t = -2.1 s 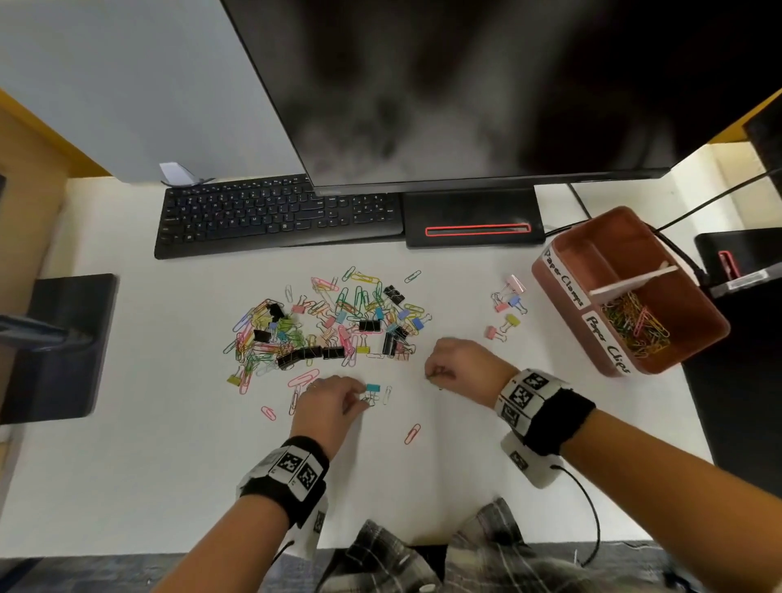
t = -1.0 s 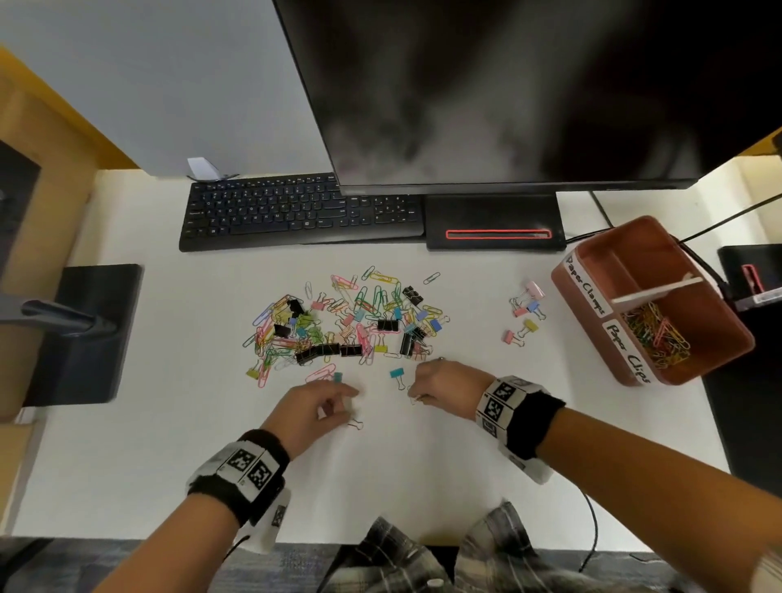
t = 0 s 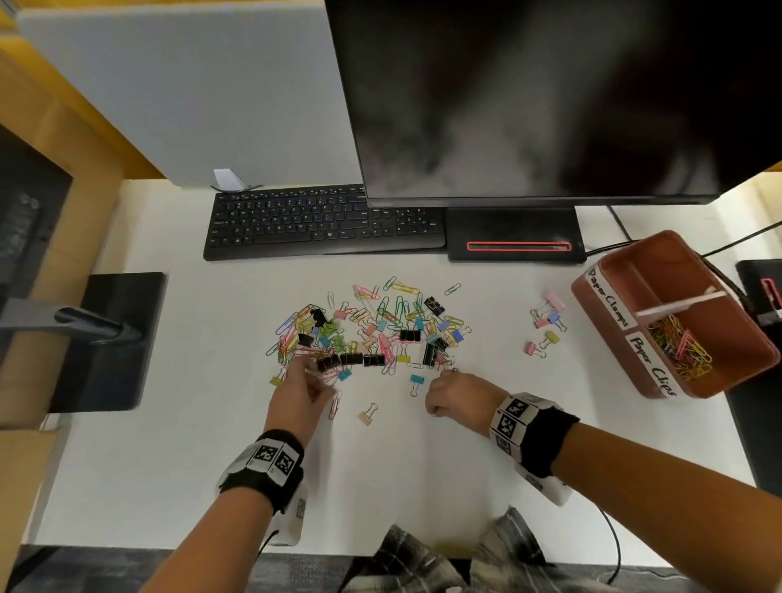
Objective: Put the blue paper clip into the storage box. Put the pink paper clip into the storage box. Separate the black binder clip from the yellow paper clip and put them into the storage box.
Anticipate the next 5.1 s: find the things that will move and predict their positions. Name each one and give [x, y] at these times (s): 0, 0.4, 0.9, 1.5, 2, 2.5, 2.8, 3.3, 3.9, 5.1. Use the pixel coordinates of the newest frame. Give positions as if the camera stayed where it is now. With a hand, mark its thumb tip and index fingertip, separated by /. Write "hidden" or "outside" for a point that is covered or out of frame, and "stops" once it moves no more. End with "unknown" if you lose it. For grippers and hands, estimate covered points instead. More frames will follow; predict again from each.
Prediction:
left hand: [332, 390]/[320, 369] [327, 380]/[323, 366] [328, 368]/[325, 362] [463, 330]/[454, 334] [730, 317]/[711, 316] [353, 340]/[355, 320] [296, 353]/[270, 317] [293, 348]/[296, 333] [287, 329]/[287, 334] [735, 321]/[739, 311]
right hand: [440, 406]/[437, 412] [446, 404]/[436, 403] [442, 399]/[436, 398] [612, 324]/[605, 318] [723, 330]/[705, 312] [502, 331]/[487, 315] [398, 303]/[376, 275] [387, 314]/[371, 297] [392, 305]/[385, 297] [741, 330]/[722, 309]

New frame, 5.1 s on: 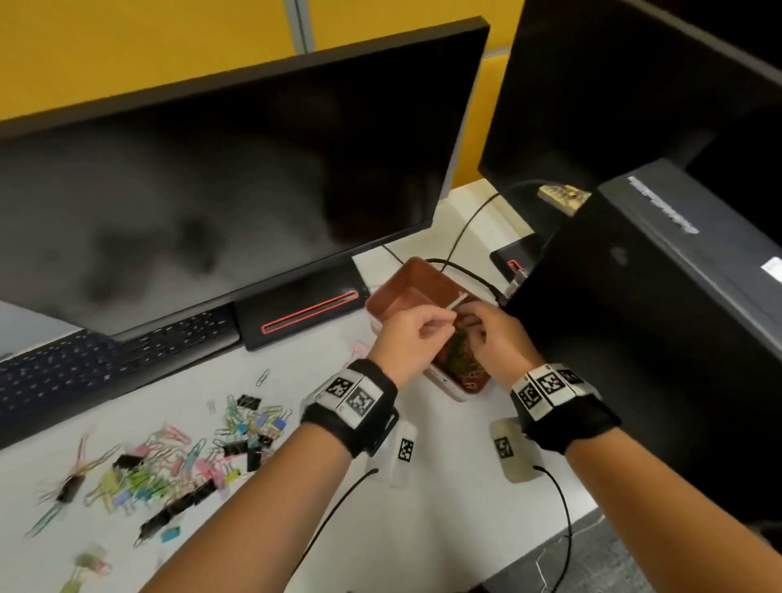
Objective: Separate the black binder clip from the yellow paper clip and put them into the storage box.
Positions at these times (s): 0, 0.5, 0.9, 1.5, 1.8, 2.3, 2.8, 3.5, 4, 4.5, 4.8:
black binder clip: [70, 489] [70, 489] [61, 487] outside outside outside outside outside outside [7, 514] outside
yellow paper clip: hidden hidden hidden hidden hidden hidden [1, 517] outside outside [13, 500] outside
left hand: [450, 328]/[455, 317] [74, 501]/[68, 482] [62, 488]/[55, 482] outside outside [9, 538]/outside outside outside outside outside outside
right hand: [472, 326]/[455, 314] [202, 413]/[186, 399] [93, 500]/[98, 454] [124, 455]/[122, 449] [130, 446]/[130, 420] [17, 517]/[15, 509] [3, 521]/outside outside [5, 490]/[10, 499] [21, 483]/[40, 479] outside/[26, 437]

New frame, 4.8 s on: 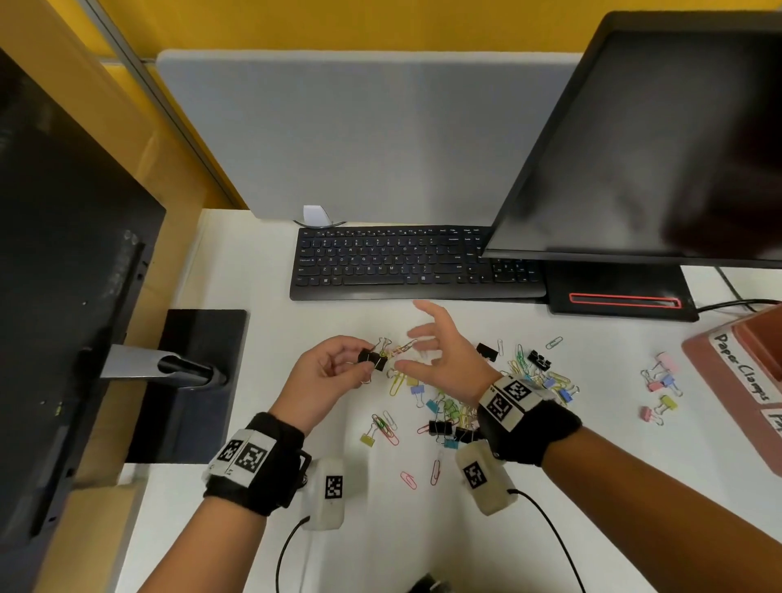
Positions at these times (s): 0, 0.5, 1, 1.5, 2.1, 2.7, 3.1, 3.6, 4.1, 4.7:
black binder clip: [371, 359] [357, 366] [355, 354] [355, 355] [350, 395] [349, 431] stops
yellow paper clip: [389, 352] [376, 364] [377, 354] [369, 362] [421, 328] hidden hidden hidden hidden hidden
left hand: [369, 368]/[372, 351] [353, 372]/[362, 358] [353, 359]/[359, 347] [354, 351]/[364, 340] [345, 380]/[343, 368] [358, 367]/[359, 366] [362, 356]/[370, 346] [396, 348]/[397, 352] outside [684, 378]/[700, 366]
right hand: [395, 361]/[411, 307] [384, 367]/[375, 357] [381, 367]/[378, 356] [373, 371]/[367, 324] [428, 334]/[416, 324] [407, 353]/[392, 343] [406, 345]/[401, 346] [465, 321]/[457, 319] outside outside

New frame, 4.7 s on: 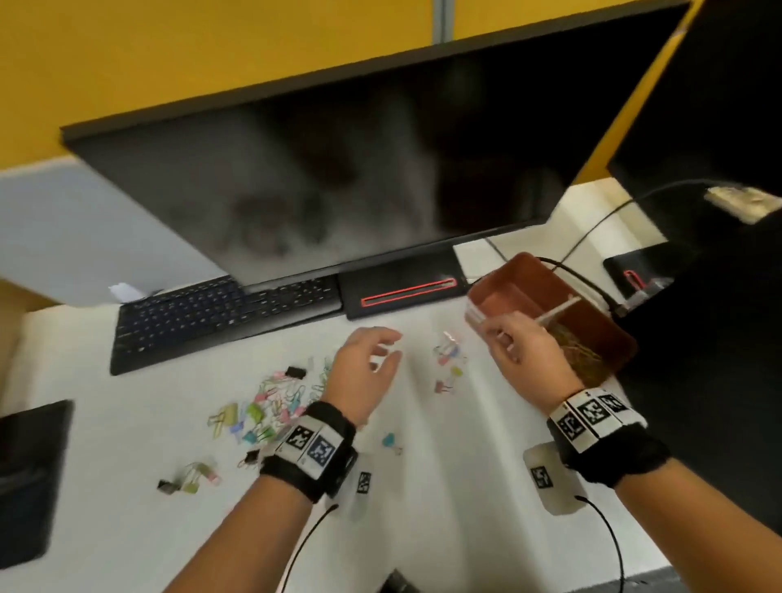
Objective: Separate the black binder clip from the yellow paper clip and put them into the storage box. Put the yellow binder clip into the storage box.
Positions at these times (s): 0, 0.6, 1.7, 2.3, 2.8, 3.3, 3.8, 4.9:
left hand: [396, 353]/[404, 340] [223, 425]/[220, 391] [216, 414]/[220, 416] [232, 407]/[235, 409] [221, 458]/[221, 448] [240, 452]/[242, 452] [224, 451]/[219, 455] [513, 351]/[518, 336]
right hand: [492, 341]/[480, 331] [264, 383]/[242, 368] [275, 372]/[272, 368] [296, 403]/[283, 405] [291, 410]/[289, 416] [270, 406]/[267, 406] [276, 403]/[278, 406] [548, 330]/[538, 309]

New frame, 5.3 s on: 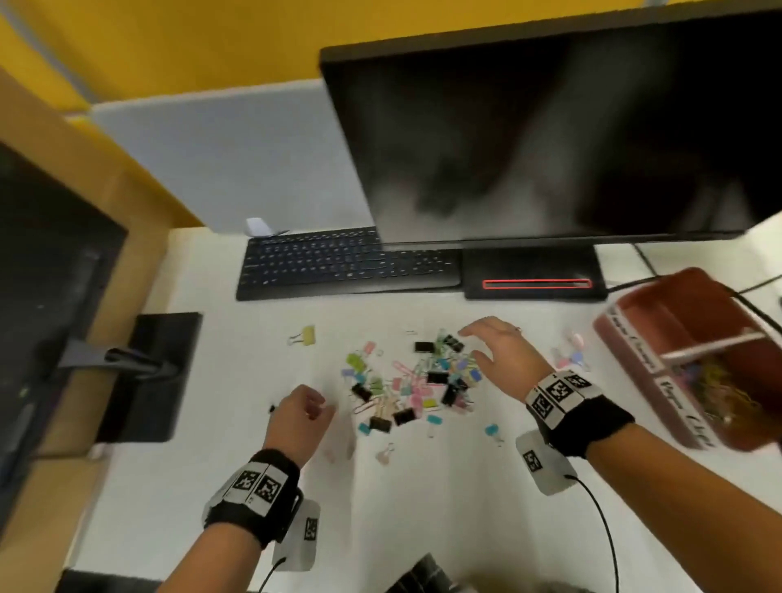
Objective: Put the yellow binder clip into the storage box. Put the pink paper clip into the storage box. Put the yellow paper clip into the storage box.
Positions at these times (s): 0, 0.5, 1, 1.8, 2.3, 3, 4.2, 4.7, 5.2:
pink paper clip: [326, 455] [326, 455] [326, 455] [326, 455] [335, 449] [336, 406] [471, 334] hidden hidden
left hand: [331, 407]/[324, 406] [309, 413]/[295, 393] [319, 412]/[315, 407] [325, 411]/[315, 412] [327, 446]/[330, 444] [333, 400]/[341, 386] [479, 336]/[472, 340] [728, 379]/[736, 355] [394, 399]/[399, 394]
right hand: [477, 351]/[461, 333] [475, 338]/[469, 337] [456, 330]/[457, 332] [459, 358]/[458, 363] [446, 361]/[439, 356] [397, 366]/[396, 356] [604, 336]/[606, 325] [757, 372]/[741, 351] [486, 383]/[468, 376]

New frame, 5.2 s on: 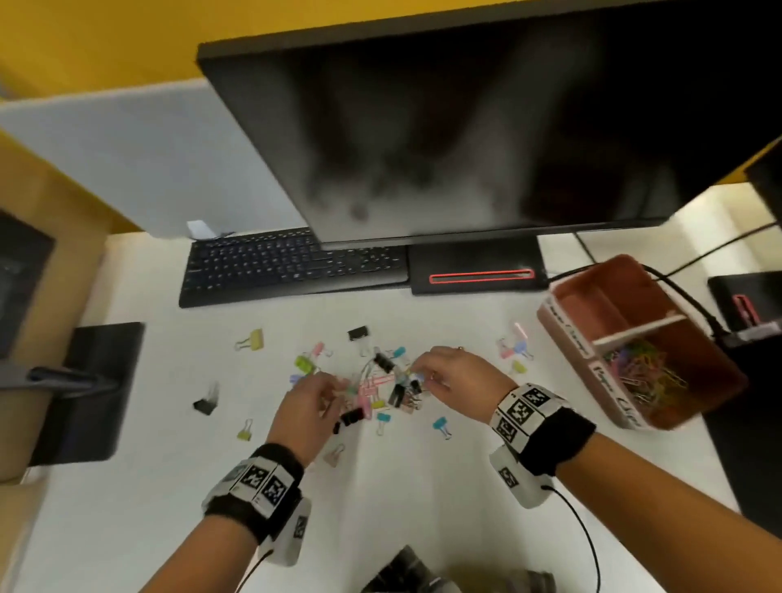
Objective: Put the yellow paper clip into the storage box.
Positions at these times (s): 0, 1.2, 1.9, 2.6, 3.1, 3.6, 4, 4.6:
pink paper clip: hidden hidden hidden [366, 407] [368, 408] [373, 405] [391, 378] hidden
yellow paper clip: hidden [327, 415] [330, 406] [308, 402] [290, 399] hidden hidden hidden
left hand: [339, 400]/[343, 394] [309, 410]/[312, 414] [321, 403]/[329, 403] [324, 396]/[328, 397] [292, 407]/[285, 405] [290, 430]/[299, 430] [276, 419]/[288, 419] [666, 359]/[668, 349]
right hand: [427, 378]/[411, 373] [377, 381]/[380, 381] [380, 377]/[377, 368] [366, 400]/[371, 398] [363, 401]/[375, 401] [373, 403]/[374, 402] [382, 377]/[383, 380] [677, 363]/[669, 356]

